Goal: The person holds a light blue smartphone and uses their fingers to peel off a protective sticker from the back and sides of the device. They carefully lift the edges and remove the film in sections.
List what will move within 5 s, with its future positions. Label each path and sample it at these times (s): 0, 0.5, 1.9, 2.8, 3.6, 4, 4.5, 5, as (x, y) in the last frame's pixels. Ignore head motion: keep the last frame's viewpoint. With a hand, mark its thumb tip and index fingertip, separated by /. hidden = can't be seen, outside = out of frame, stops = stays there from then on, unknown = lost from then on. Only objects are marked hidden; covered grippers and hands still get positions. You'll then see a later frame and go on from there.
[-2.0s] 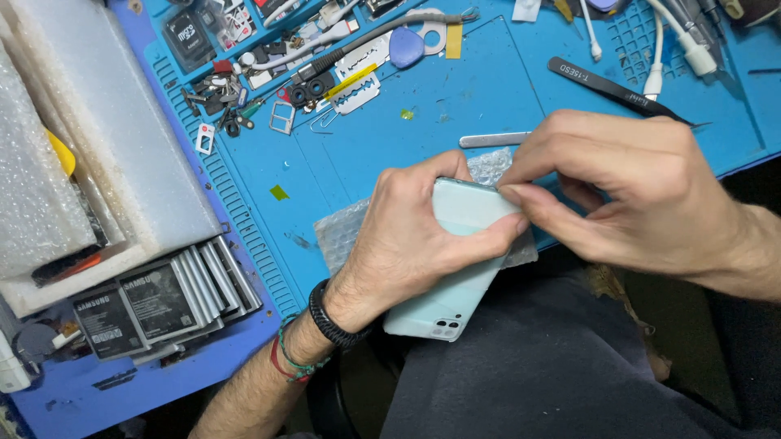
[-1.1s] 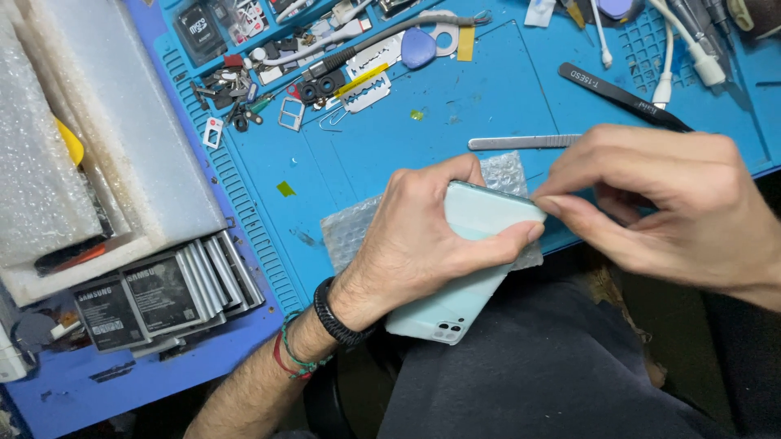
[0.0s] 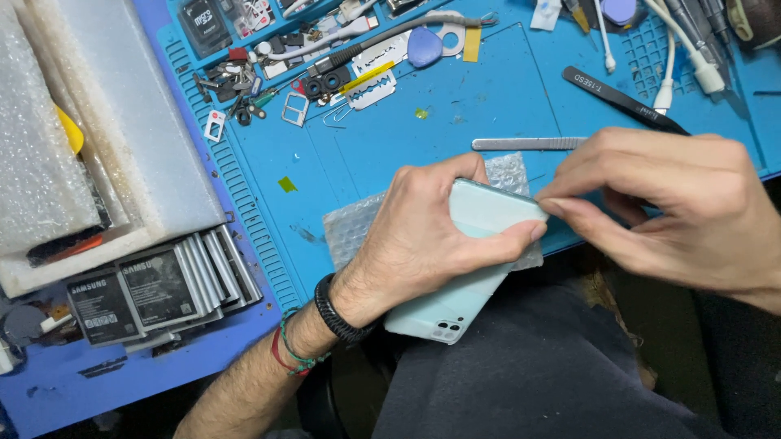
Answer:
light blue smartphone: (465, 261) (459, 261) (468, 258) (471, 260) (565, 119) (405, 113) (361, 113) (364, 116)
left hand: (537, 230)/(468, 214) (534, 225)/(477, 213) (538, 230)/(476, 213) (542, 233)/(487, 212) (281, 76)/(464, 96) (426, 112)/(406, 68) (406, 108)/(371, 77) (405, 114)/(368, 78)
right hand: (548, 207)/(544, 202) (513, 178)/(511, 184) (553, 213)/(561, 210) (446, 169)/(540, 188) (726, 72)/(695, 75) (471, 247)/(479, 218) (471, 168)/(478, 164) (462, 141)/(477, 145)

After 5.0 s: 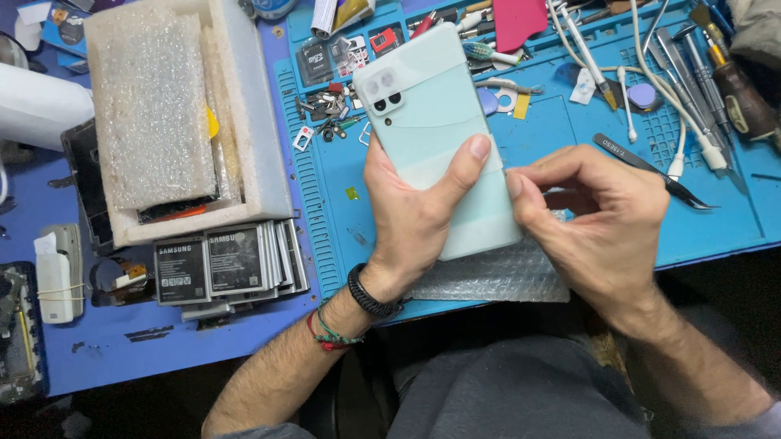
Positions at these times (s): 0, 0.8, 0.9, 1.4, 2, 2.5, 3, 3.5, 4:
left hand: (478, 144)/(447, 117) (477, 141)/(442, 110) (461, 133)/(439, 110) (458, 131)/(429, 110) (463, 134)/(447, 115) (466, 136)/(450, 117) (467, 135)/(452, 123) (464, 139)/(444, 122) (472, 141)/(451, 124)
right hand: (512, 176)/(523, 181) (508, 165)/(522, 174) (508, 193)/(522, 199) (506, 192)/(518, 196) (505, 172)/(517, 182) (505, 187)/(518, 191) (506, 191)/(522, 197) (503, 192)/(516, 197) (502, 174)/(515, 181)

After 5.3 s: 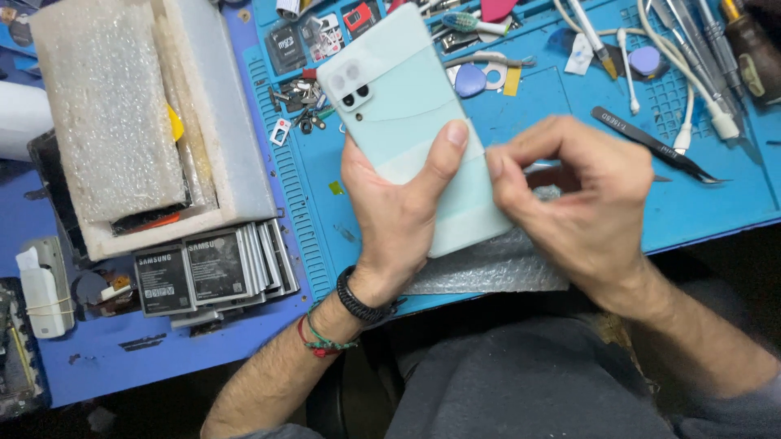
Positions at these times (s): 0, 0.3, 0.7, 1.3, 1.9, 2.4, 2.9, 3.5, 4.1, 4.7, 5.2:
light blue smartphone: (416, 132) (412, 132) (404, 124) (439, 138) (447, 144) (452, 192) stops
left hand: (457, 129)/(440, 114) (453, 129)/(429, 111) (430, 115)/(407, 95) (466, 131)/(454, 108) (481, 143)/(467, 126) (442, 115)/(409, 126) (444, 124)/(396, 136) (451, 127)/(402, 134) (446, 123)/(406, 129) (448, 126)/(410, 133) (444, 122)/(404, 136)
right hand: (489, 155)/(506, 165) (493, 175)/(507, 185) (534, 177)/(541, 185) (502, 220)/(491, 161) (507, 174)/(505, 170) (505, 216)/(509, 220) (503, 169)/(510, 175) (508, 177)/(521, 184) (499, 166)/(517, 181) (492, 139)/(512, 161) (497, 156)/(512, 173)

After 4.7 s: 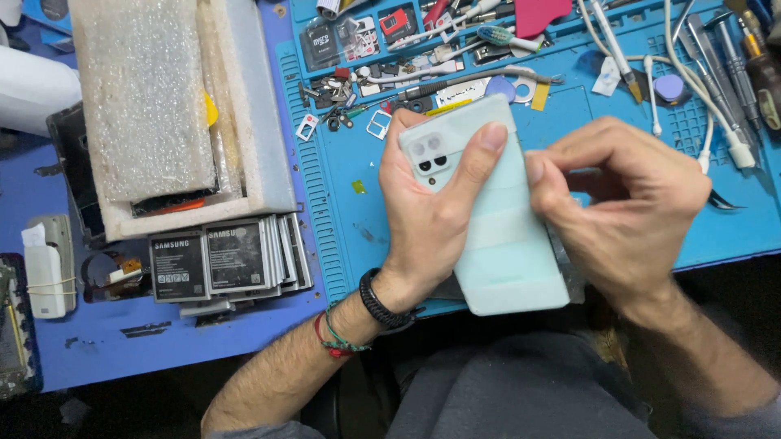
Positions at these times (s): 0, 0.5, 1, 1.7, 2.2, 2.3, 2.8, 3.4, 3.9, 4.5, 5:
left hand: (492, 134)/(449, 138) (488, 130)/(442, 140) (478, 125)/(433, 138) (502, 136)/(455, 138) (493, 125)/(445, 135) (502, 135)/(452, 138) (508, 139)/(456, 138) (508, 146)/(456, 143) (509, 144)/(464, 138) (503, 140)/(451, 143) (488, 127)/(455, 138)
right hand: (528, 151)/(545, 174) (531, 168)/(543, 186) (524, 179)/(540, 200) (531, 121)/(544, 148) (545, 163)/(552, 177) (545, 123)/(560, 142) (538, 135)/(553, 157) (537, 124)/(549, 156) (535, 123)/(552, 149) (533, 137)/(548, 168) (513, 194)/(529, 203)

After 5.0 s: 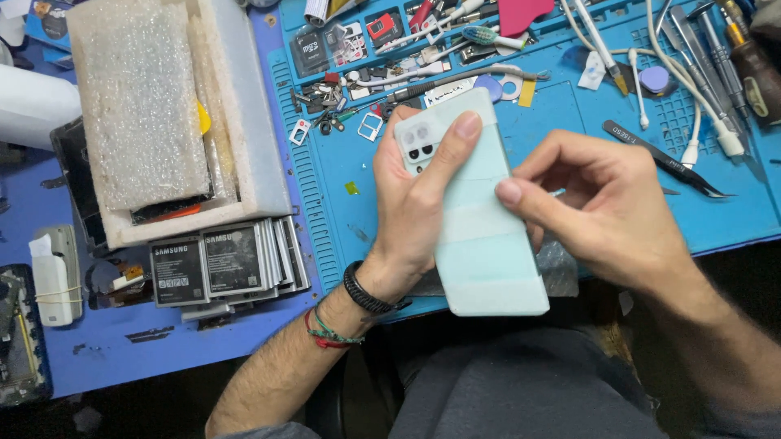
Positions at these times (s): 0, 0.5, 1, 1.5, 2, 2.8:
light blue smartphone: (472, 204) (477, 209) (474, 204) (472, 202) (476, 207) (491, 201)
left hand: (468, 124)/(439, 137) (475, 128)/(451, 132) (482, 134)/(442, 139) (478, 130)/(437, 134) (490, 137)/(446, 136) (500, 148)/(456, 120)
right hand: (498, 190)/(515, 198) (518, 143)/(518, 139) (522, 150)/(535, 166) (523, 170)/(535, 184) (507, 172)/(524, 185) (516, 159)/(513, 145)

